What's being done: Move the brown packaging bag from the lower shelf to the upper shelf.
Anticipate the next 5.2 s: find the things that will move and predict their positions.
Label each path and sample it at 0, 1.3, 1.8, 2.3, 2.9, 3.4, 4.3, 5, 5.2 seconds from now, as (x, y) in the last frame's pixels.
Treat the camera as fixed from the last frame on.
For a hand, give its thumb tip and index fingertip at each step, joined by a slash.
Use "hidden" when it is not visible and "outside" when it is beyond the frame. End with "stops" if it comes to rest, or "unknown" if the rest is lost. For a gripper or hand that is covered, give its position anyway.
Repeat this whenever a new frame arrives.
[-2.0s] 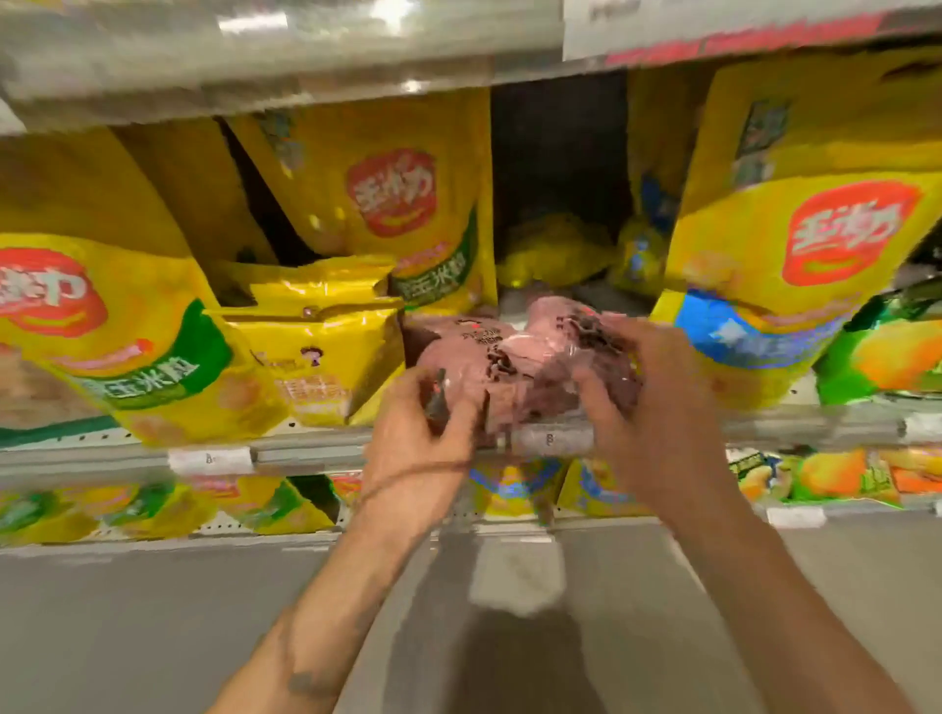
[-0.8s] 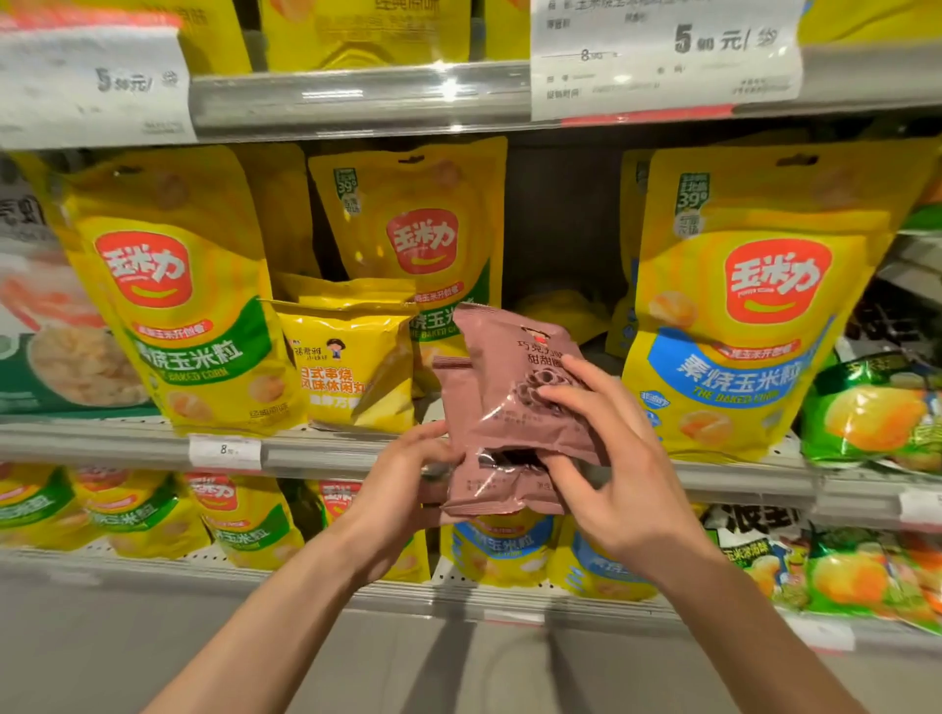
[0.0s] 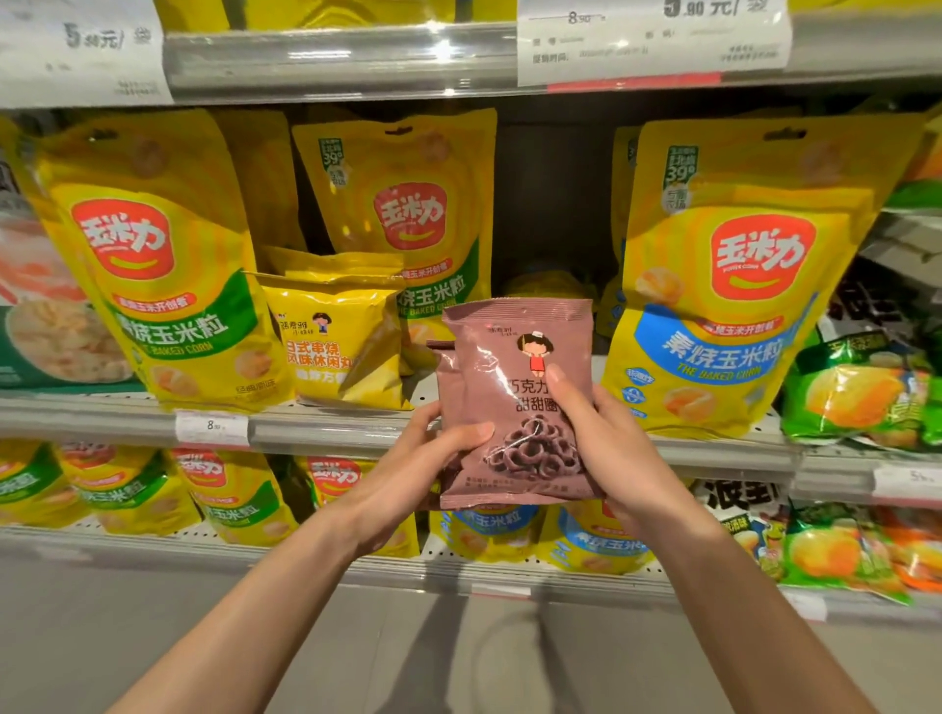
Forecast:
right hand: (542, 364)/(529, 373) outside unknown

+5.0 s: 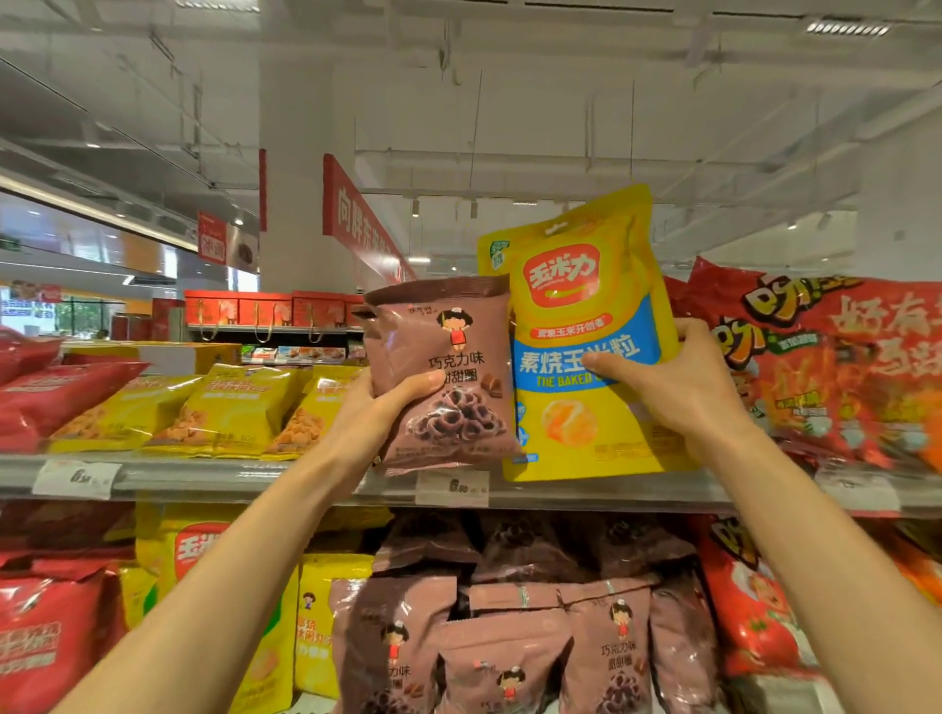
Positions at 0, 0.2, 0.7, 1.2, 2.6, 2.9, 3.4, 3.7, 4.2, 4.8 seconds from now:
brown chocolate snack bags: (442, 374) (465, 374) (477, 378) (506, 378) (460, 377) (454, 376) (462, 380) (461, 380) (444, 392) (444, 392)
yellow corn bag with blue label: (581, 339) (626, 350) (635, 366) (696, 370) (674, 371) (660, 374) (653, 382) (656, 387) (655, 434) outside
left hand: (453, 381)/(431, 363) (475, 382)/(450, 361) (485, 393)/(387, 328) (530, 387)/(507, 330) (523, 415)/(526, 361) (481, 424)/(483, 363) (465, 427)/(458, 379) (468, 422)/(457, 372) (617, 472)/(573, 440) outside
right hand: (587, 355)/(644, 332) (629, 366)/(693, 344) (640, 378)/(700, 362) (712, 377)/(744, 368) (692, 379)/(742, 367) (679, 385)/(728, 373) (671, 399)/(717, 386) (673, 404)/(718, 393) (686, 471)/(715, 444) outside

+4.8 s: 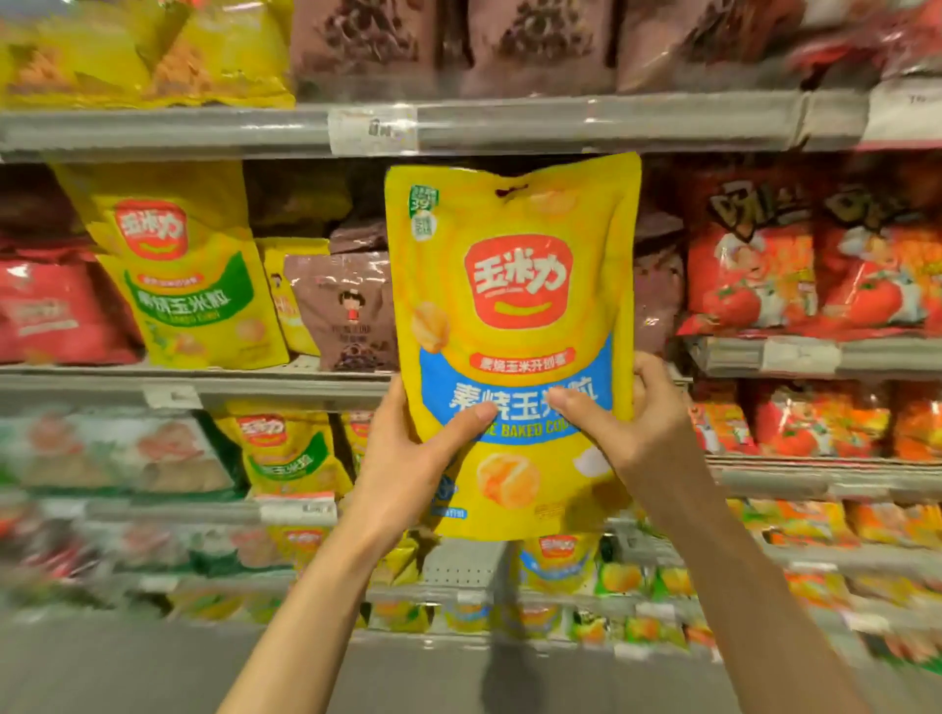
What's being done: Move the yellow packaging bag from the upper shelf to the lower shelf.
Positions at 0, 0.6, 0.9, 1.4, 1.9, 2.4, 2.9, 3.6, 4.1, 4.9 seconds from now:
yellow corn bag with blue label: (515, 350) (400, 489) (407, 541) (459, 636) (458, 621) (458, 561) (464, 546) (462, 557) stops
left hand: (488, 411)/(463, 365) (388, 543)/(382, 507) (393, 586)/(385, 552) (445, 671)/(435, 637) (449, 635)/(435, 606) (451, 572)/(428, 543) (456, 559)/(428, 532) (451, 581)/(426, 551) (432, 702)/(424, 669) (351, 637)/(354, 622)
right hand: (554, 405)/(590, 373) (437, 532)/(469, 511) (434, 586)/(465, 563) (468, 666)/(496, 650) (471, 629)/(487, 614) (467, 568)/(502, 537) (473, 560)/(506, 542) (480, 579)/(510, 556) (474, 695)/(489, 664) (375, 644)/(387, 631)

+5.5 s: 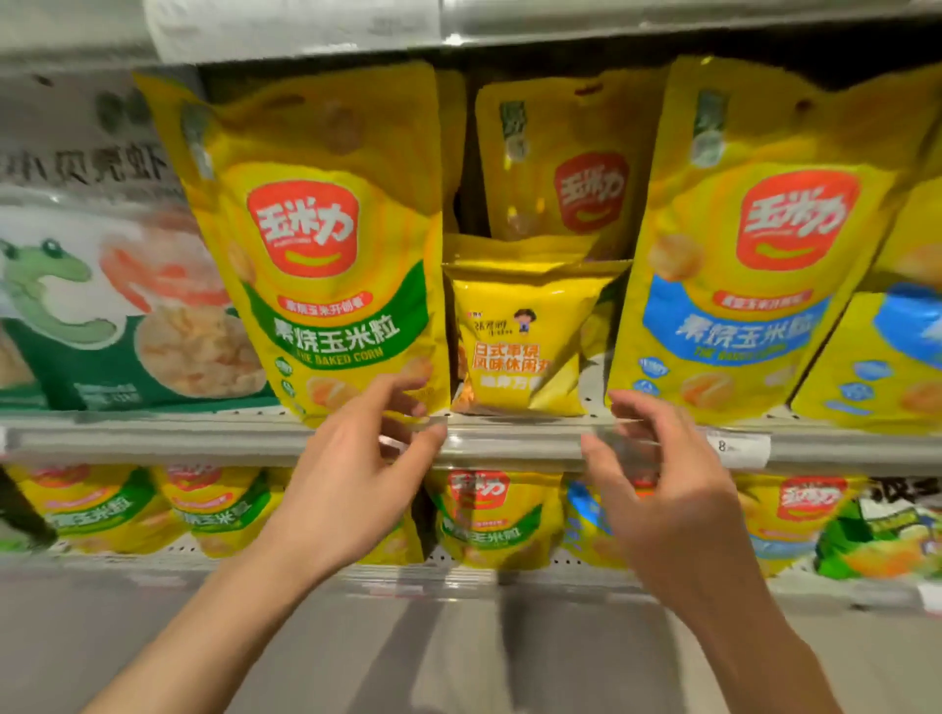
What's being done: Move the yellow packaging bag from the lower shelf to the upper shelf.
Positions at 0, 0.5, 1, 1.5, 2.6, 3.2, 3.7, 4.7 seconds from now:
small yellow snack bag: (523, 339) (528, 331) (539, 344) (490, 373) (367, 370) (403, 379) (407, 363) hidden
small yellow snack bag: (523, 250) (523, 250) (523, 250) (523, 250) (559, 308) (510, 414) (516, 398) hidden
left hand: (442, 425)/(433, 382) (508, 358)/(470, 311) (516, 355)/(468, 305) (494, 401)/(474, 365) (375, 377)/(350, 359) (473, 387)/(436, 359) (505, 411)/(458, 365) unknown
right hand: (591, 436)/(608, 399) (520, 331)/(595, 284) (560, 320)/(609, 300) (578, 329)/(589, 319) (592, 265)/(624, 291) (537, 349)/(505, 361) (541, 334)/(526, 354) unknown

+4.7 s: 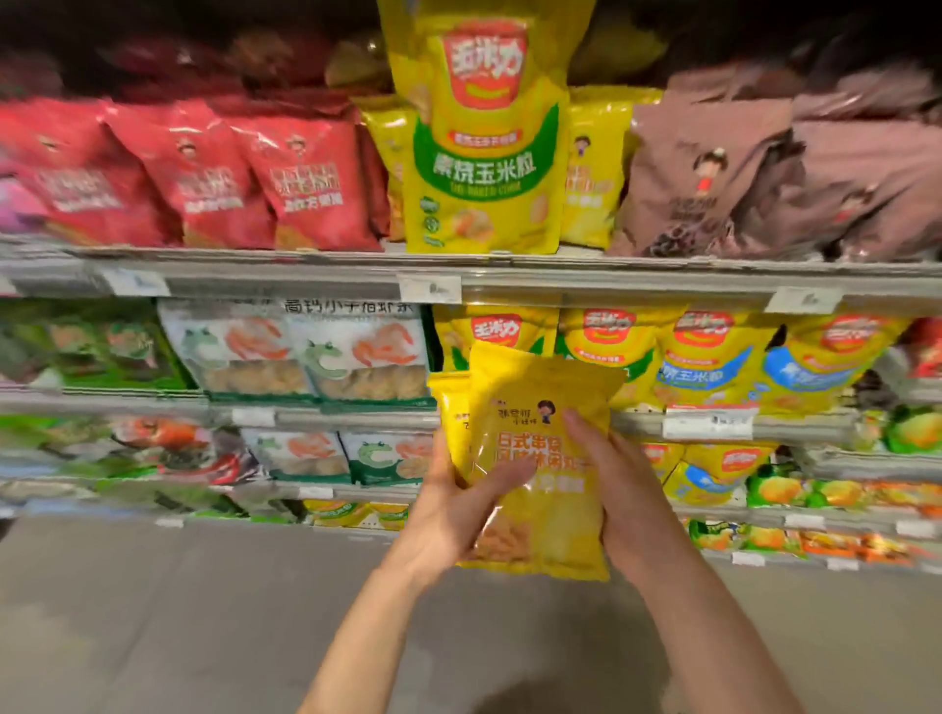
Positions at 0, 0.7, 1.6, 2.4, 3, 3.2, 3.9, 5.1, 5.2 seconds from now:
small yellow snack bag: (453, 420) (212, 217) (290, 171) (213, 189) (339, 147) (370, 152) (371, 173) (399, 172) (399, 172)
small yellow snack bag: (542, 462) (286, 257) (369, 180) (294, 197) (408, 160) (440, 169) (471, 169) (487, 159) (487, 159)
yellow corn bag with green label: (483, 125) (483, 125) (488, 127) (481, 152) (574, 202) (591, 206) (605, 189) (580, 212) (560, 222)
left hand: (531, 471)/(500, 422) (232, 249)/(252, 202) (377, 183)/(323, 143) (280, 191)/(244, 162) (411, 169)/(355, 116) (447, 165)/(377, 124) (487, 176)/(445, 87) (474, 194)/(460, 164) (494, 211)/(462, 168)
right hand: (559, 414)/(550, 407) (263, 157)/(393, 208) (470, 83)/(576, 63) (474, 65)/(535, 62) (571, 120)/(627, 121) (587, 130)/(642, 128) (616, 119)/(678, 117) (593, 148)/(642, 158) (578, 165)/(623, 172)

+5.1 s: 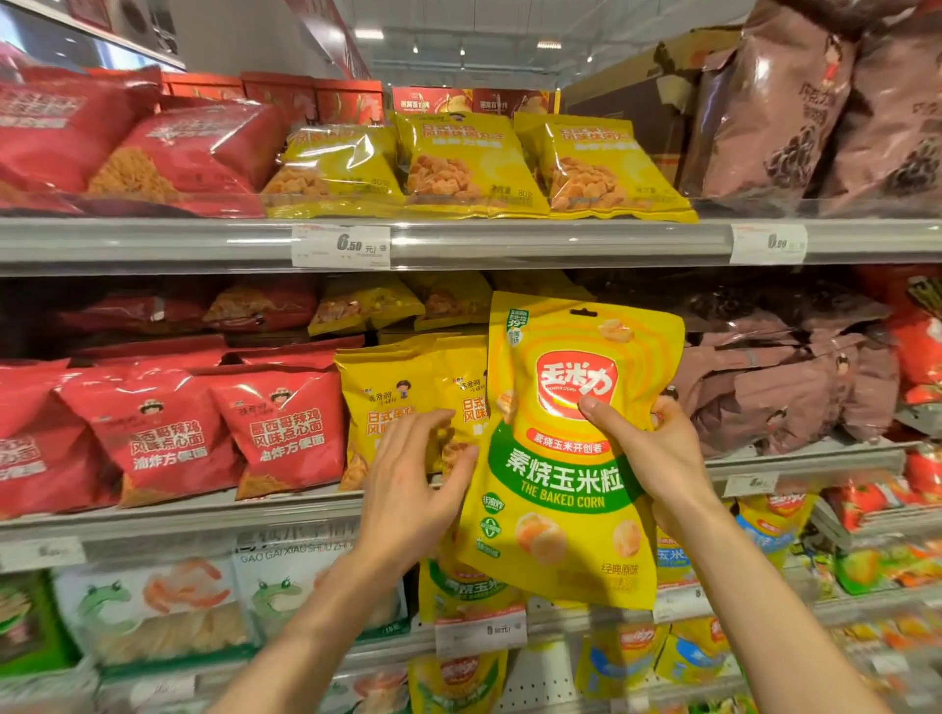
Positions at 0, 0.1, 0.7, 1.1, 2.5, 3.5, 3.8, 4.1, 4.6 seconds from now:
yellow corn bag with green label: (571, 450) (557, 465) (491, 630) outside outside (559, 698) (551, 672) (544, 656) (550, 646)
left hand: (475, 447)/(456, 414) (499, 465)/(455, 415) (464, 638)/(458, 593) outside/(591, 681) outside outside/(512, 678) (558, 692)/(503, 655) (548, 688)/(492, 653) (546, 678)/(499, 650)
right hand: (581, 407)/(610, 397) (572, 423)/(598, 410) (501, 583)/(551, 551) (646, 673)/(666, 647) outside/(621, 703) outside/(595, 660) (565, 694)/(589, 643) (559, 685)/(586, 637) (559, 678)/(588, 634)

